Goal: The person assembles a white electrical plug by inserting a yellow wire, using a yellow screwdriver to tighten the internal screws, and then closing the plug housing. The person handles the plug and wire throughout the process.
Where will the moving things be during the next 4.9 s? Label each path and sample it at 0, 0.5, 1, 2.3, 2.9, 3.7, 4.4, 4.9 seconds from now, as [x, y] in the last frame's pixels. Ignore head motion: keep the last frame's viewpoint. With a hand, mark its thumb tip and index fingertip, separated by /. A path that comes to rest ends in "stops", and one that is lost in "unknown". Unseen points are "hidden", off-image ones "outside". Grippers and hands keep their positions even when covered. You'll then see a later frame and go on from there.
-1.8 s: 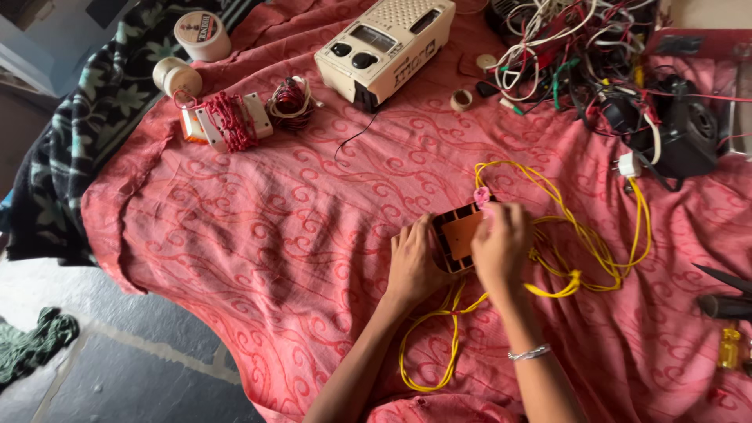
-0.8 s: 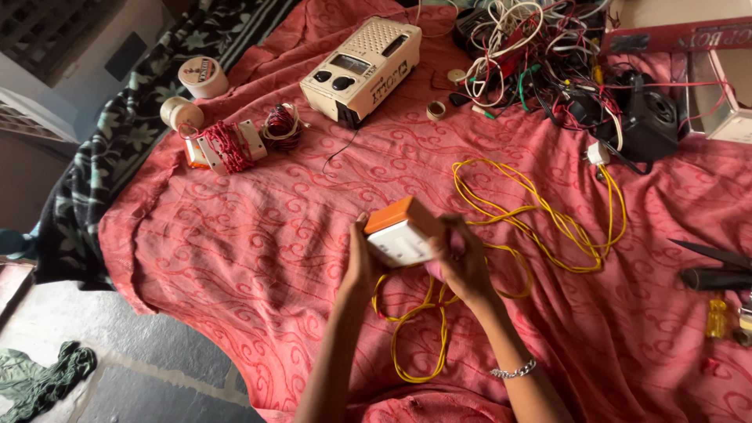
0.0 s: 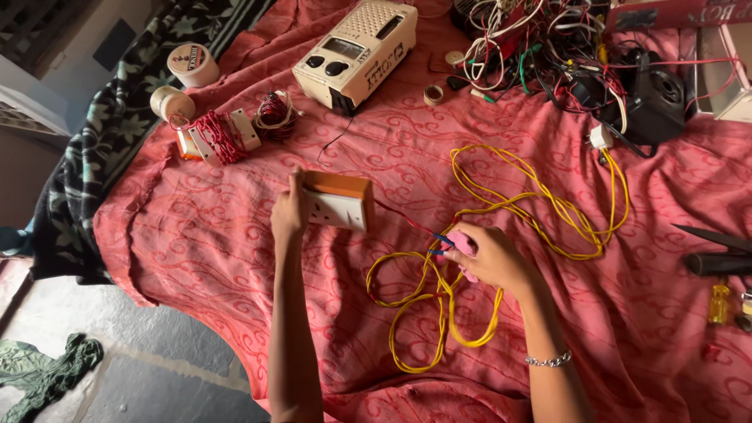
orange and white socket box: [337, 201] [315, 198] [324, 191] stops
pink cloth: [463, 250] [504, 240] [618, 213] [504, 243] [535, 241] [515, 212] [492, 216] [529, 231]
yellow twisted wire: [470, 253] [479, 242] [484, 232] [461, 229] [491, 231] [465, 225] [480, 198] [489, 192]
left hand: [297, 172]/[301, 193] [276, 164]/[255, 179] [445, 211]/[439, 190] [385, 175]/[404, 162] [372, 200]/[357, 153] [413, 222]/[420, 221] [453, 225]/[462, 207] [409, 167]/[423, 166]
right hand: [445, 256]/[451, 245] [489, 235]/[489, 234] [619, 208]/[654, 209] [493, 223]/[486, 216] [520, 231]/[526, 214] [521, 211]/[521, 197] [508, 221]/[509, 200] [511, 244]/[504, 220]

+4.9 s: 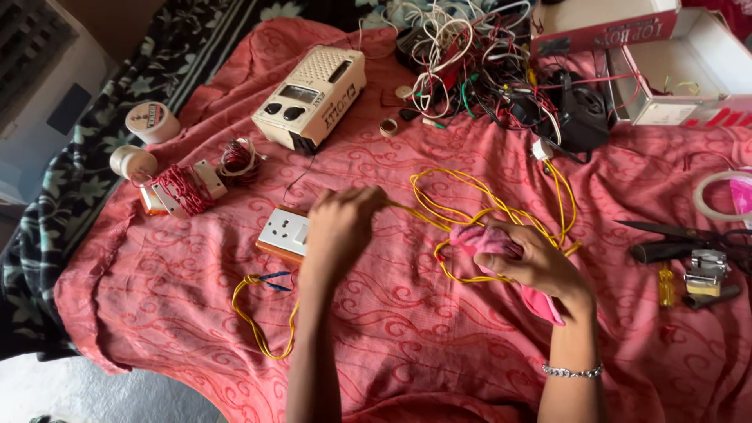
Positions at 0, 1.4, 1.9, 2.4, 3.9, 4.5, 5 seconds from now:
pink cloth: [493, 250] [483, 250] [585, 241] [504, 247] [483, 232] [542, 225] [477, 240]
yellow twisted wire: [441, 223] [420, 222] [438, 220] [421, 251] [338, 260] [394, 203] [358, 186]
left hand: [371, 205]/[384, 203] [295, 181]/[296, 182] [260, 209]/[262, 186] [275, 249]/[283, 207] [431, 259]/[413, 263] [303, 210]/[305, 205] [436, 223]/[428, 223]
right hand: [478, 265]/[470, 242] [479, 264]/[480, 230] [579, 247]/[579, 232] [514, 228]/[515, 239] [478, 244]/[494, 222] [543, 236]/[552, 219] [472, 245]/[480, 223]

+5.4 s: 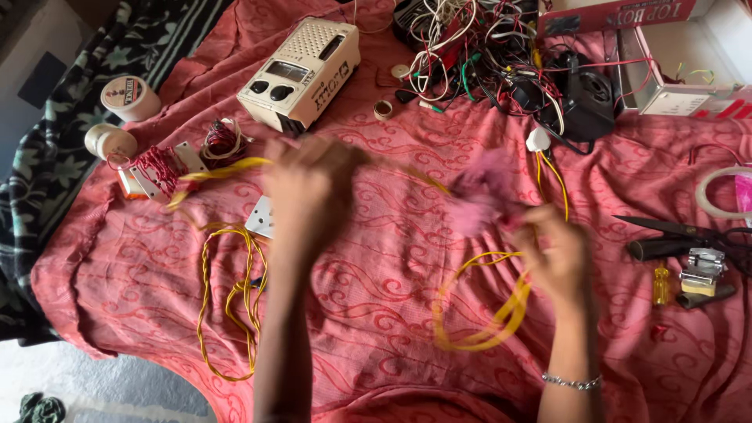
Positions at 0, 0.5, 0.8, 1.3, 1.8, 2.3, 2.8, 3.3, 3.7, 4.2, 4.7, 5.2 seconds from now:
pink cloth: [483, 195] [600, 192] [614, 235] [493, 246] [416, 250] [449, 247] [505, 253] [425, 242] [428, 245] [472, 271] [680, 205] [408, 248]
yellow twisted wire: [364, 162] [364, 203] [339, 251] [271, 284] [288, 288] [291, 277] [303, 273] [278, 287] [276, 291] [264, 288] [312, 248] [323, 269]
white electrical plug: [538, 140] [538, 140] [538, 140] [538, 140] [538, 140] [538, 140] [538, 140] [538, 140] [512, 159] [462, 200] [408, 202] [414, 192]
left hand: [350, 153]/[360, 159] [323, 136]/[316, 145] [302, 234]/[306, 229] [379, 257]/[373, 223] [359, 243]/[365, 238] [343, 244]/[348, 242] [291, 249]/[290, 247] [370, 221]/[358, 220] [337, 210]/[339, 205] [327, 179]/[327, 179] [257, 123]/[266, 126] [332, 251]/[340, 244]
right hand: [516, 221]/[518, 219] [665, 175]/[666, 157] [605, 231]/[629, 210] [505, 252]/[510, 236] [434, 253]/[439, 247] [456, 236]/[449, 232] [526, 249]/[520, 236] [373, 263]/[362, 250] [411, 287]/[401, 274] [475, 283]/[488, 277] [690, 190]/[711, 167] [426, 236]/[431, 235]

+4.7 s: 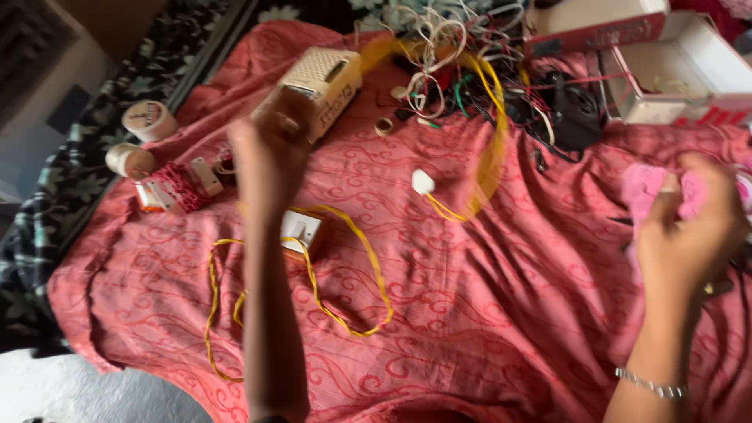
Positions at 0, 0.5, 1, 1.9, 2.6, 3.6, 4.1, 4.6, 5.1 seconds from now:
pink cloth: [658, 197] [419, 243] [455, 243] [534, 267] [640, 272] [627, 312] [597, 295] [594, 282] [586, 280]
yellow twisted wire: [335, 235] [341, 261] [304, 266] [330, 244] [327, 282] [327, 282] [324, 299] [320, 286] [321, 290]
white electrical plug: [423, 182] [429, 169] [429, 169] [577, 291] [543, 259] [547, 264] [518, 231] [507, 240] [501, 235]
left hand: [296, 123]/[304, 125] [350, 243]/[357, 238] [387, 250]/[382, 212] [286, 240]/[297, 231] [373, 327]/[371, 260] [538, 281]/[546, 247] [508, 235]/[529, 225] [509, 251]/[513, 233] [500, 236]/[514, 232]
right hand: [666, 184]/[682, 164] [435, 233]/[440, 231] [464, 251]/[466, 248] [541, 238]/[542, 241] [708, 271]/[725, 263] [556, 296]/[554, 275] [537, 248]/[532, 231] [521, 254]/[521, 242] [545, 249]/[552, 244]

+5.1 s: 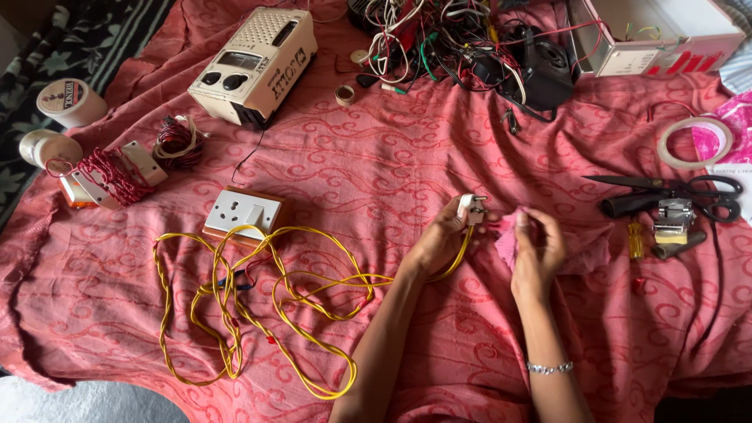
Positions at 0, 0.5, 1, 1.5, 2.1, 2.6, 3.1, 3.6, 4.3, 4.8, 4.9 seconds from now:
pink cloth: [562, 248] [549, 253] [548, 250] [550, 250] [551, 252] [554, 252] [557, 261] [568, 251] [535, 247] stops
yellow twisted wire: [276, 296] [273, 292] [268, 294] [280, 291] [279, 293] [279, 295] [278, 296] [270, 281] [284, 288] stops
yellow screwdriver: [635, 239] [635, 239] [635, 239] [635, 239] [635, 239] [635, 239] [635, 239] [635, 239] [664, 247] [515, 254] [514, 254]
left hand: [471, 210]/[484, 203] [461, 214]/[469, 193] [463, 206]/[472, 198] [463, 207]/[472, 200] [467, 214]/[472, 201] [482, 226]/[478, 205] [474, 219]/[474, 204] [469, 214]/[476, 208] [469, 244]/[486, 201] [470, 245]/[493, 201] [472, 246]/[492, 202]
right hand: [518, 219]/[525, 213] [473, 245]/[469, 238] [474, 229]/[481, 230] [476, 236]/[483, 207] [468, 235]/[477, 224] [488, 247]/[489, 203] [479, 234]/[483, 219] [465, 239]/[473, 246] [660, 251]/[667, 248] [518, 258]/[522, 243] [518, 260]/[523, 245]

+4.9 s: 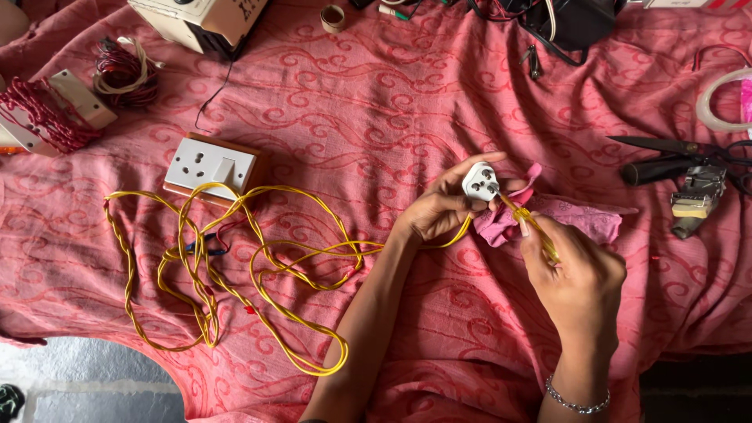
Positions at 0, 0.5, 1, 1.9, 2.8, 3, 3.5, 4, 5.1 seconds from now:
white electrical plug: [481, 181] [485, 185] [490, 188] [489, 190] [489, 195] [492, 195] [492, 195] [493, 193] [489, 198]
left hand: [476, 210]/[502, 156] [480, 217]/[504, 160] [490, 219]/[511, 169] [493, 219]/[509, 173] [489, 223]/[510, 187] [490, 222]/[510, 188] [483, 226]/[511, 181] [488, 225]/[512, 180] [480, 202]/[503, 188]
right hand: [532, 231]/[539, 214] [529, 234]/[535, 218] [529, 234]/[532, 208] [534, 230]/[539, 211] [522, 234]/[520, 212] [529, 245]/[518, 222] [538, 244]/[530, 227] [538, 251]/[526, 230] [527, 248]/[523, 221]

